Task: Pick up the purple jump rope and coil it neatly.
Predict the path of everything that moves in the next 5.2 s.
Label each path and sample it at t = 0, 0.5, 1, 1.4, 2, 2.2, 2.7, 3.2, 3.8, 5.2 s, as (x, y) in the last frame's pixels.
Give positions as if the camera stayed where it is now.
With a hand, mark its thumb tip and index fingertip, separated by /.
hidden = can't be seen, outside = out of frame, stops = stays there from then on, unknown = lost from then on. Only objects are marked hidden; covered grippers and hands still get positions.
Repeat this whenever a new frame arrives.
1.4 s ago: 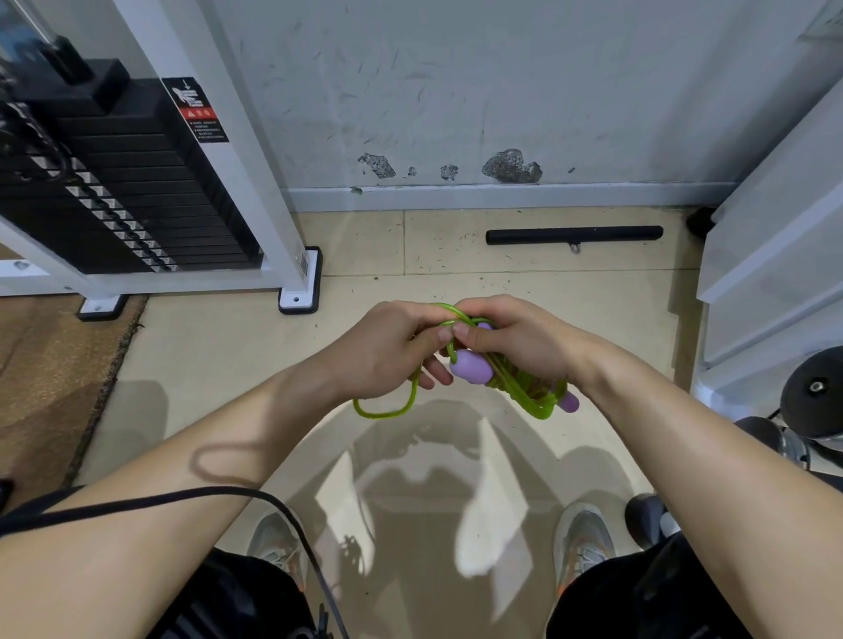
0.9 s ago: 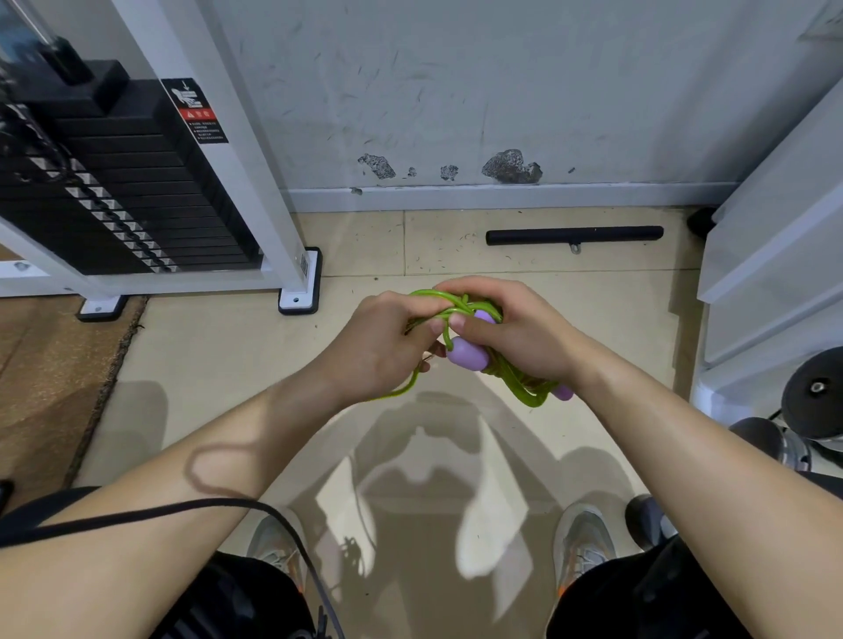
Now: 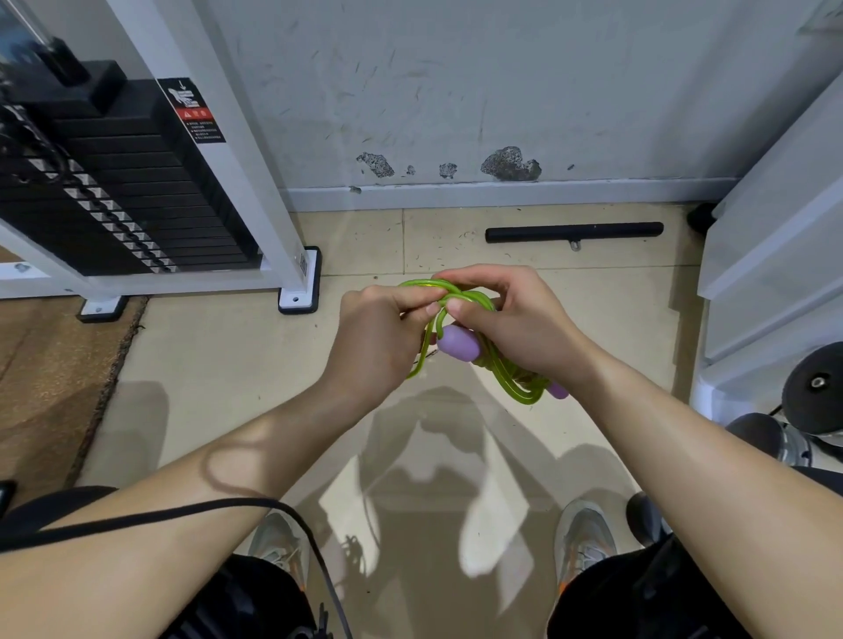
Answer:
green jump rope with purple handles: (487, 354) (486, 350) (487, 353) (502, 345) (492, 351) (491, 357) (471, 347) (466, 352) (478, 400) (497, 390)
left hand: (429, 304)/(443, 292) (439, 287)/(451, 275) (434, 292)/(458, 281) (427, 272)/(435, 264) (414, 307)/(441, 292) (427, 314)/(446, 300) (433, 287)/(439, 300) (443, 332)/(456, 328) (419, 389)/(413, 375) (410, 341)/(435, 324)
right hand: (453, 300)/(439, 280) (459, 282)/(444, 268) (463, 280)/(448, 271) (480, 269)/(470, 267) (458, 284)/(444, 282) (454, 294)/(442, 290) (453, 305)/(446, 299) (455, 322)/(449, 315) (438, 376)/(425, 376) (458, 361)/(450, 356)

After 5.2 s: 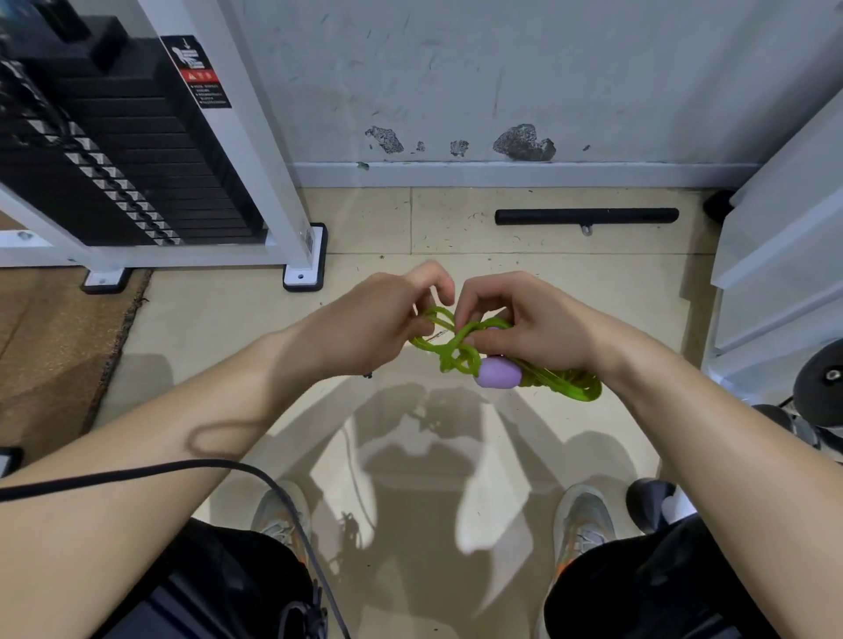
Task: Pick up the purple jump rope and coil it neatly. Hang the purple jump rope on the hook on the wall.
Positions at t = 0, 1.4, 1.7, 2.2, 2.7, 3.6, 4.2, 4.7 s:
green jump rope with purple handles: (508, 370) (447, 345) (419, 318) (430, 247) outside hidden hidden hidden
left hand: (420, 318)/(447, 301) (435, 220)/(433, 229) (452, 202)/(457, 213) (419, 152)/(415, 133) outside unknown
right hand: (469, 340)/(461, 334) (440, 345)/(451, 314) (454, 315)/(438, 259) (429, 141)/(431, 139) outside unknown

